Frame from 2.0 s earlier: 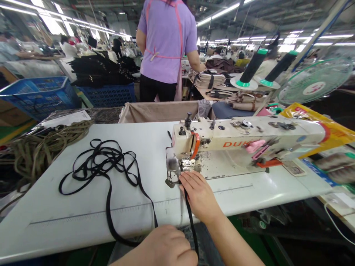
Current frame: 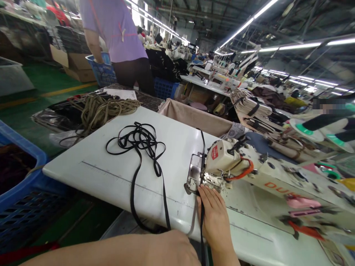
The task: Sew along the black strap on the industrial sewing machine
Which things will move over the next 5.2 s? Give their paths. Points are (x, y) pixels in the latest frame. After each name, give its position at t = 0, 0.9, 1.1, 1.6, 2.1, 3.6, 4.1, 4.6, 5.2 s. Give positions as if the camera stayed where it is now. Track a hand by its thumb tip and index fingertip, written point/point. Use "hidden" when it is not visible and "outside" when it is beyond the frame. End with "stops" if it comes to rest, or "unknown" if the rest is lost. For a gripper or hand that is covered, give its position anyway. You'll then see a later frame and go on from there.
long black strap: (202, 218) (202, 228) (200, 229) (201, 232) (201, 232) (203, 223) (203, 218) (203, 227) (203, 234)

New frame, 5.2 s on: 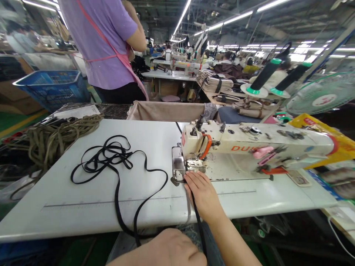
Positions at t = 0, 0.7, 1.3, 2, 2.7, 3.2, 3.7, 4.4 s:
left hand: outside/(191, 263) outside outside outside outside outside stops

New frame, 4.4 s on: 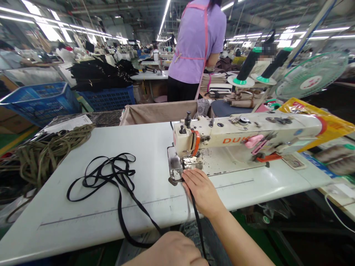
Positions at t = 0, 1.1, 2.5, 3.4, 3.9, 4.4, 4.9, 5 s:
long black strap: (196, 210) (195, 205) (196, 210) (196, 210) (195, 212) (196, 219) (196, 223) (195, 217)
left hand: outside outside/(197, 261) outside outside outside outside outside outside
right hand: (184, 182)/(180, 175) (184, 182)/(179, 175) (184, 183)/(179, 175) (183, 183)/(179, 175) (183, 183)/(179, 175) (183, 183)/(180, 176) (188, 184)/(181, 175) (196, 188)/(189, 179)

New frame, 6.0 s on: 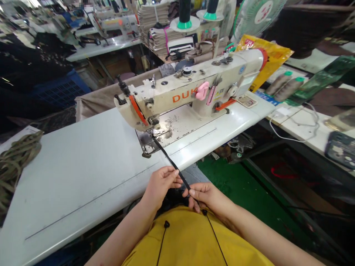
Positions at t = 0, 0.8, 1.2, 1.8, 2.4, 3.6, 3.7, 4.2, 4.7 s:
long black strap: (176, 168) (178, 170) (175, 165) (171, 166) (171, 169) stops
left hand: (183, 169)/(179, 172) (184, 169)/(179, 171) (183, 177)/(178, 169) (181, 181)/(170, 157) (181, 186)/(178, 170) (185, 208)/(188, 209) (186, 207)/(188, 208) (180, 196)/(176, 199) (179, 187)/(177, 192)
right hand: (187, 190)/(184, 196) (189, 195)/(185, 196) (184, 189)/(182, 184) (176, 177)/(175, 175) (177, 158)/(168, 155) (156, 153)/(151, 146) stops

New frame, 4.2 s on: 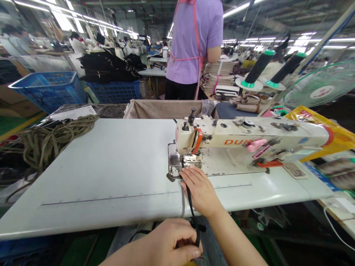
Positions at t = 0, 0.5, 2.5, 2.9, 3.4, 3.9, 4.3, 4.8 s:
long black strap: (191, 208) (192, 210) (193, 202) (194, 209) (192, 208) (186, 200) (185, 198) (186, 197)
left hand: (199, 256)/(192, 256) (197, 241)/(191, 244) (202, 247)/(193, 245) outside (199, 251)/(203, 256) (168, 176)/(172, 178) (173, 147)/(173, 142) (181, 142)/(182, 136)

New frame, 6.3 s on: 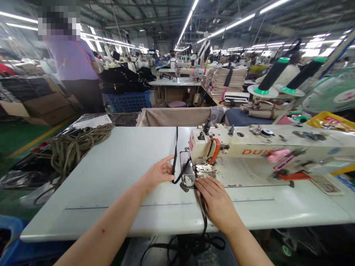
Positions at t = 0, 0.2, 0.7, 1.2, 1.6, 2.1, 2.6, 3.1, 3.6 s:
long black strap: (179, 179) (178, 179) (178, 181) (187, 193) (185, 196) (187, 193) (185, 191) (182, 191) (178, 192)
left hand: (176, 179)/(175, 157) (176, 179)/(174, 156) (178, 182)/(177, 163) (188, 215)/(190, 199) (169, 160)/(168, 161) (163, 159)/(161, 161) (158, 157)/(156, 160) (154, 157)/(151, 160) (150, 157)/(148, 157)
right hand: (199, 191)/(192, 183) (199, 190)/(192, 181) (204, 189)/(193, 181) (184, 207)/(185, 209) (200, 225)/(199, 226) (210, 221)/(211, 229) (208, 218)/(209, 223) (209, 223)/(210, 218) (207, 227)/(204, 220)

